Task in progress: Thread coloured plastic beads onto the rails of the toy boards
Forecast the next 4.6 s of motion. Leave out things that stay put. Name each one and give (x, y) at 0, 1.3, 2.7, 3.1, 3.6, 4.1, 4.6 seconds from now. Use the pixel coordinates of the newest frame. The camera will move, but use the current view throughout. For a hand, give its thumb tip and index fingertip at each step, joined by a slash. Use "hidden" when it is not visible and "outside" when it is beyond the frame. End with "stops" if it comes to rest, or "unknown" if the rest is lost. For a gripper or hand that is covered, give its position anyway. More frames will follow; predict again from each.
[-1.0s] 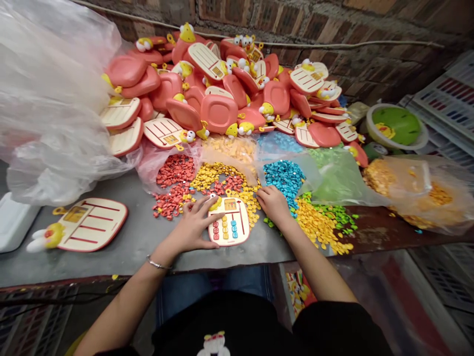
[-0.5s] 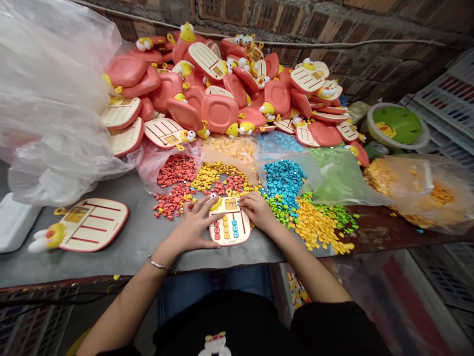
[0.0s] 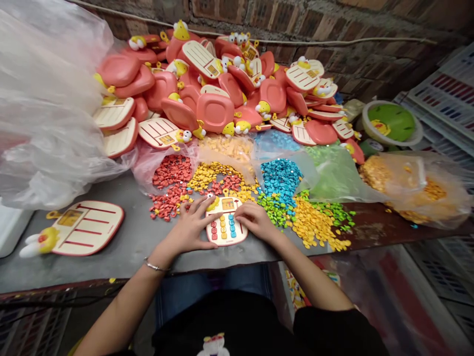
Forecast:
right hand: (237, 215)/(236, 217) (239, 210)/(240, 214) (272, 206)/(266, 207) (241, 201)/(237, 203) (265, 202)/(262, 202) (264, 202)/(259, 206) (262, 204)/(257, 206)

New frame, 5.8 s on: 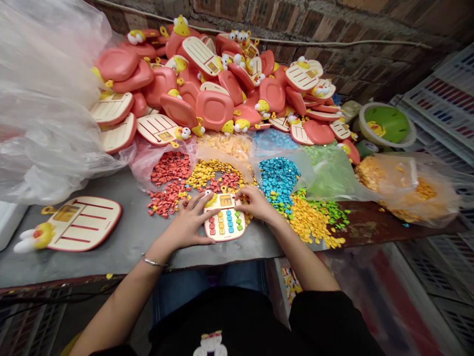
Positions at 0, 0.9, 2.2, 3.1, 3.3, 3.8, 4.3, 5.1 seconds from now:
cream and red rabbit toy board: (224, 218) (224, 218) (224, 219) (224, 218) (224, 218) (224, 218) (225, 216) (294, 247)
left hand: (214, 239)/(220, 211) (214, 238)/(220, 210) (218, 214)/(221, 200) (217, 236)/(223, 198) (216, 239)/(222, 199) (217, 243)/(222, 200) (216, 244)/(227, 198) (245, 270)/(263, 241)
right hand: (235, 204)/(237, 200) (256, 207)/(250, 206) (254, 210)/(252, 212) (234, 198)/(235, 203) (233, 198)/(236, 200) (236, 199)/(234, 197) (233, 196)/(234, 198) (329, 247)/(322, 239)

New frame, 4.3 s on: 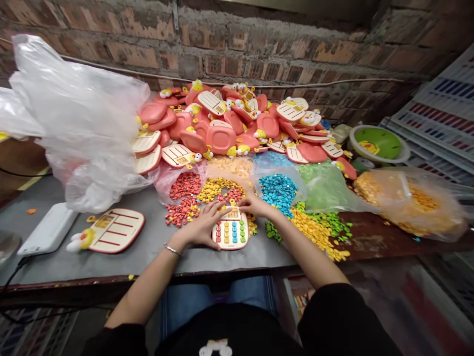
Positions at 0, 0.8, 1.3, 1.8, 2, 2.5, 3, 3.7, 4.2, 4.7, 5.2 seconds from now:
cream and red rabbit toy board: (230, 227) (293, 253) (318, 280) (345, 308) (345, 308) (345, 308) (345, 308) (345, 308) hidden hidden hidden
cream and red rabbit toy board: (312, 152) (312, 152) (312, 152) (312, 152) (312, 152) (311, 151) (282, 187) (218, 237) (227, 231) stops
left hand: (221, 250)/(231, 209) (244, 262)/(258, 237) unknown
right hand: (237, 209)/(238, 210) (322, 251)/(317, 246) unknown

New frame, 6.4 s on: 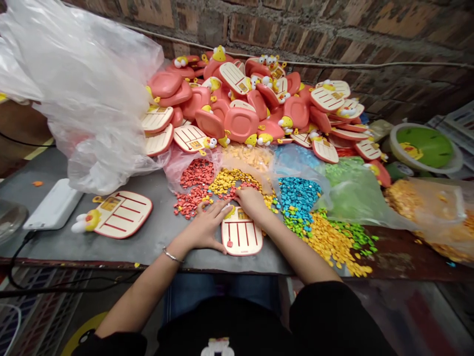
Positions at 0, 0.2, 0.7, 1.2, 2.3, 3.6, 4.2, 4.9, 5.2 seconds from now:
right hand: (235, 195)/(237, 199) (239, 194)/(237, 197) (252, 212)/(249, 215) (244, 224)/(239, 227) (254, 210)/(252, 211) (244, 204)/(239, 203) (251, 209)/(250, 209) (243, 228)/(237, 233) (238, 224)/(231, 226)

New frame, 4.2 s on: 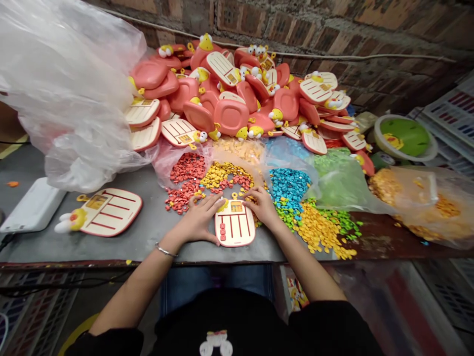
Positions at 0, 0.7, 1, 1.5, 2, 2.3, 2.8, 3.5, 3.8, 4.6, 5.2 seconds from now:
small yellow plastic bead: hidden hidden hidden hidden hidden hidden hidden (229, 208) (229, 215) (231, 234) (231, 234)
left hand: (225, 242)/(227, 201) (224, 242)/(228, 202) (224, 242)/(228, 203) (224, 241)/(228, 202) (222, 242)/(227, 207) (223, 242)/(230, 209) (225, 245)/(230, 206) (224, 245)/(229, 209) (224, 244)/(231, 214) (224, 243)/(230, 207) (225, 244)/(231, 209)
right hand: (243, 201)/(242, 201) (235, 220)/(230, 225) (230, 216)/(224, 219) (245, 197)/(241, 198) (235, 182)/(231, 185) (244, 204)/(241, 207) (245, 211)/(242, 215) (234, 205)/(232, 208) (240, 175)/(233, 176) (243, 202)/(244, 209) (228, 223)/(228, 216)

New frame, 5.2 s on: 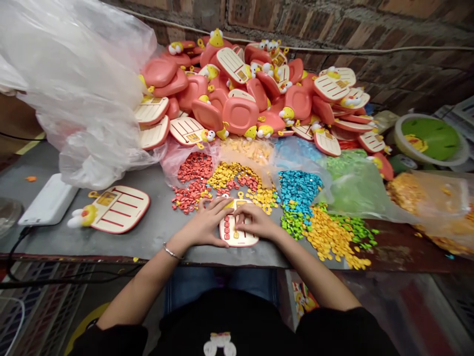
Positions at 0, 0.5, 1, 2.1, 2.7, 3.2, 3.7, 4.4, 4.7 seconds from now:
left hand: (230, 247)/(237, 210) (231, 249)/(235, 213) (231, 248)/(235, 213) (231, 247)/(235, 215) (231, 247)/(235, 221) unknown
right hand: (234, 225)/(234, 218) (232, 174)/(229, 174) (247, 186)/(244, 185) (242, 198)/(238, 196) (253, 199)/(248, 200) (253, 187)/(246, 184) (242, 171)/(239, 173) (251, 204)/(248, 207) (251, 210)/(249, 212)

